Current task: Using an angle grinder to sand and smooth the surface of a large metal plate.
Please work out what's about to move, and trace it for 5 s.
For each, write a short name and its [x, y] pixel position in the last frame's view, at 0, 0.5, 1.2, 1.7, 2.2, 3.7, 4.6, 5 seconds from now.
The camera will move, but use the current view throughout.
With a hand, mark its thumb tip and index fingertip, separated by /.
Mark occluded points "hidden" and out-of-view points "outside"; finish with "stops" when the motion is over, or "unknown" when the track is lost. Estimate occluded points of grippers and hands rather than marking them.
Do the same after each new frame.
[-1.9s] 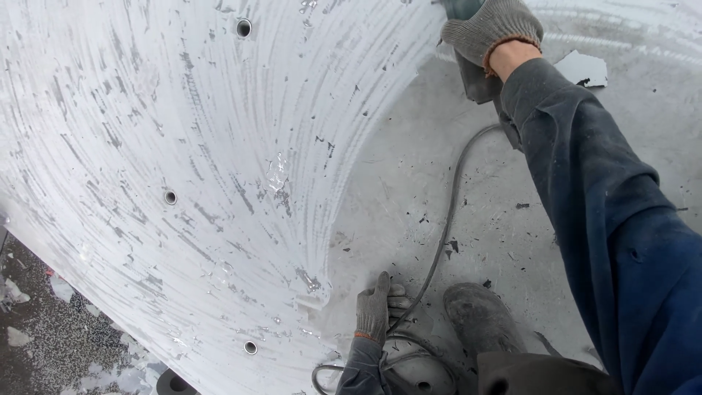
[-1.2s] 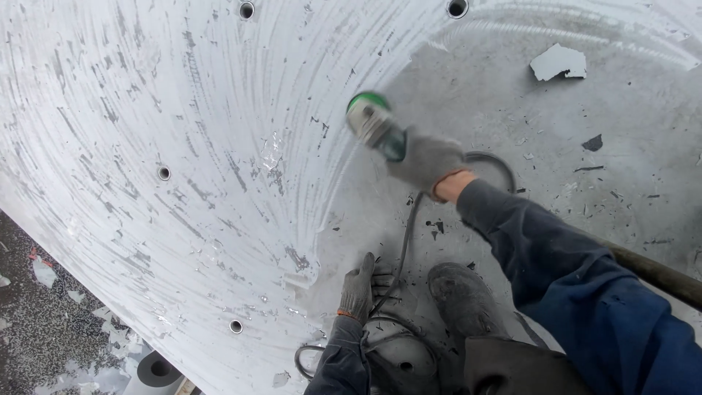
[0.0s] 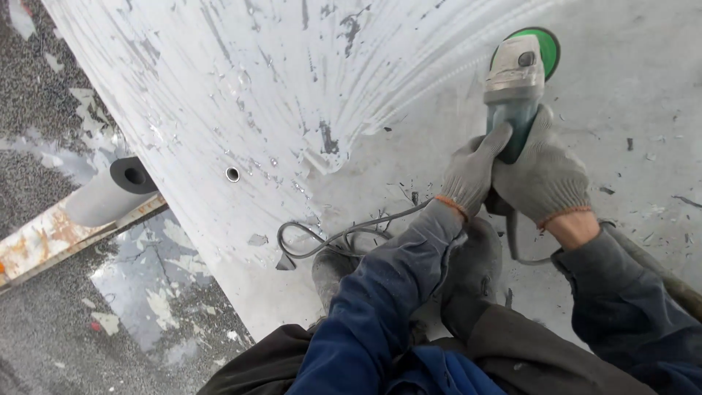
angle grinder with green disc: [514, 99] [405, 156] [342, 199] [324, 218] [331, 185] [491, 66] outside outside
black power cord: [351, 230] [351, 230] [351, 230] [351, 230] [351, 230] [351, 230] [408, 108] [539, 59]
left hand: [495, 129]/[497, 139] [432, 173]/[434, 184] [370, 194]/[376, 196] [352, 208]/[362, 207] [358, 183]/[368, 182] [507, 102]/[482, 105] outside outside
right hand: [489, 150]/[538, 112] [440, 218]/[443, 181] [386, 235]/[385, 190] [372, 236]/[361, 194] [373, 220]/[374, 172] [468, 158]/[499, 121] [621, 30]/[683, 5] outside

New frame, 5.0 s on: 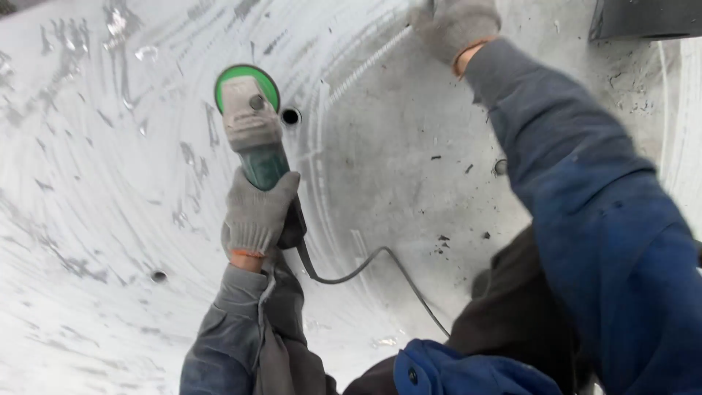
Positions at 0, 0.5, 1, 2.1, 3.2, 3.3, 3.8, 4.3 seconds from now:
angle grinder with green disc: [259, 148] [382, 123] [351, 155] [306, 137] [408, 298] [406, 318] [364, 195] [384, 241]
black power cord: [382, 250] [428, 259] [428, 259] outside outside stops
left hand: [295, 191]/[270, 190] [384, 156]/[370, 138] [351, 193]/[342, 184] [303, 165]/[299, 161] [387, 319]/[379, 295] [384, 337]/[375, 315] [356, 238]/[349, 222] [366, 278]/[360, 253]
right hand: [406, 42]/[415, 33] [370, 178]/[346, 168] [329, 203]/[312, 195] [417, 347]/[434, 358] [354, 296]/[359, 287] [350, 313]/[357, 304] [326, 244]/[329, 229] [331, 271]/[331, 254]

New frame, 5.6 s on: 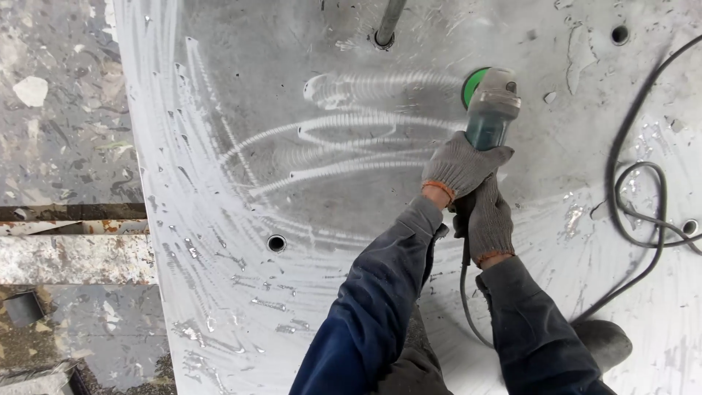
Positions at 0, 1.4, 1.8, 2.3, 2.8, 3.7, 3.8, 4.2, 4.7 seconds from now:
angle grinder with green disc: [488, 121] [521, 148] [391, 149] [514, 205] [366, 166] [387, 199] [444, 192] [353, 211] [457, 213]
left hand: [501, 151]/[469, 152] [526, 184]/[497, 183] [414, 181]/[396, 177] [513, 247]/[488, 232] [392, 198]/[381, 195] [418, 221]/[405, 223] [465, 223]/[449, 221] [383, 224]/[373, 227] [469, 252]/[461, 250]
right hand: [487, 175]/[461, 181] [491, 207]/[482, 207] [398, 214]/[406, 201] [463, 243]/[460, 246] [380, 251]/[396, 218] [428, 249]/[429, 244] [457, 248]/[460, 241] [381, 243]/[381, 224] [456, 249]/[458, 252]

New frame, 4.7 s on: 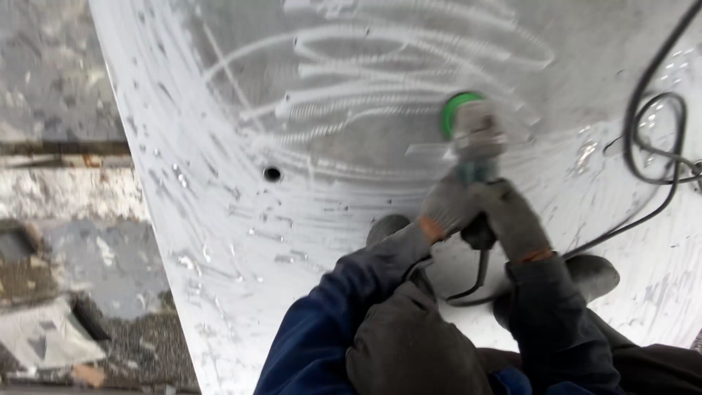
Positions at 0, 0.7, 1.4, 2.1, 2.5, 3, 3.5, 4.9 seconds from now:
angle grinder with green disc: [475, 151] [411, 140] [380, 152] [318, 159] [513, 167] [493, 166] [313, 181] [321, 189]
left hand: [482, 195]/[473, 193] [398, 195]/[391, 177] [203, 181]/[162, 191] [187, 179]/[149, 188] [137, 171]/[164, 192] [152, 162]/[172, 182] [141, 172]/[158, 187] [138, 176]/[155, 194]
right hand: [473, 189]/[472, 194] [418, 179]/[441, 167] [390, 183]/[412, 168] [340, 186]/[362, 168] [472, 186]/[497, 190] [457, 187]/[476, 192] [326, 216]/[349, 197] [346, 217]/[362, 206]

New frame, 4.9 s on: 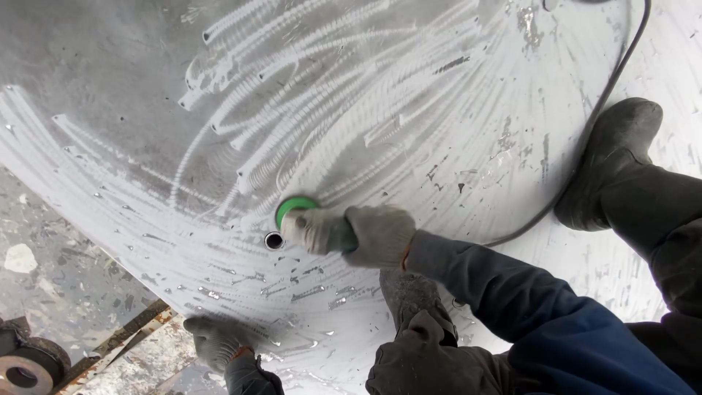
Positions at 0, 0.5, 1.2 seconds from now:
angle grinder with green disc: [321, 230] [519, 45] [528, 96]
right hand: [357, 239]/[365, 220] [486, 76]/[501, 81] [497, 124]/[516, 125]

